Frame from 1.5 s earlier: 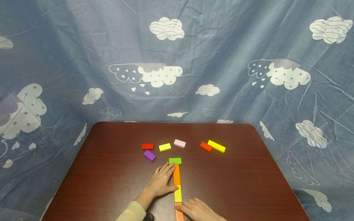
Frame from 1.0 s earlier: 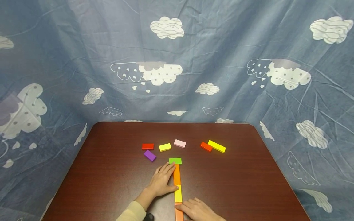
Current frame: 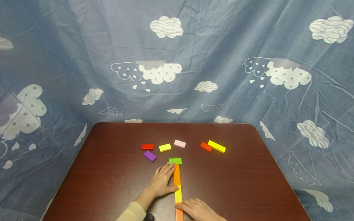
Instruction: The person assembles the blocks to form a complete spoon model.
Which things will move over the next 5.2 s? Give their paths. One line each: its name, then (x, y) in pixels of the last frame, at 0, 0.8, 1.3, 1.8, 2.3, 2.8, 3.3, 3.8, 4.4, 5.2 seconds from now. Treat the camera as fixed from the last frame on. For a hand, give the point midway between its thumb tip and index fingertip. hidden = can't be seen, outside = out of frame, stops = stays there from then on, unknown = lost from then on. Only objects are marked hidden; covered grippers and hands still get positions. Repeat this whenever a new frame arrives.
long bright yellow block: (217, 146) (217, 146) (217, 146) (217, 146) (216, 146) (217, 146) (217, 147) (214, 143) (197, 144) (180, 148)
right hand: (185, 218) (194, 194) (210, 170) (225, 156) (230, 151) (231, 150) (230, 152) (228, 148) (211, 148) (194, 150)

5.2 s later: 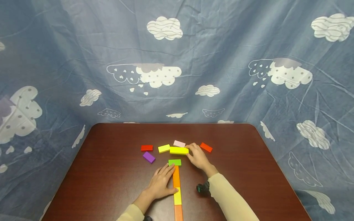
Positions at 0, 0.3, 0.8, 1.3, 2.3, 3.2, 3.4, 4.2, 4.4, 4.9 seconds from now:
long bright yellow block: (179, 150) (175, 154) (175, 155) stops
right hand: (193, 152) (189, 154) (188, 156) (188, 158) (189, 159) (197, 151) (195, 149) (191, 146) stops

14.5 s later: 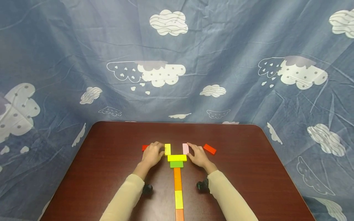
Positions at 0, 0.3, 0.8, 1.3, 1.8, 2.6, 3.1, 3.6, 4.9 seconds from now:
purple block: (145, 151) (145, 151) (150, 158) (151, 158) (150, 157) (167, 158) (172, 160) (177, 159) (181, 153)
left hand: (170, 150) (162, 153) (155, 159) (154, 160) (154, 160) (168, 160) (175, 160) (180, 160) (184, 153)

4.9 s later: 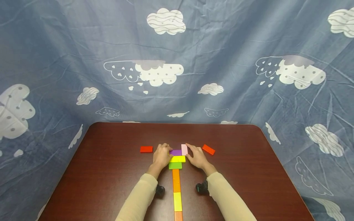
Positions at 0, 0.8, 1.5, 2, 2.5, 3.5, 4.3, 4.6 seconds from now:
dark red block: (147, 149) (147, 149) (147, 149) (147, 145) (148, 146) (171, 141) (174, 142) (174, 143)
left hand: (179, 154) (178, 151) (153, 143) (150, 146) (152, 147) (175, 142) (178, 142) (179, 144)

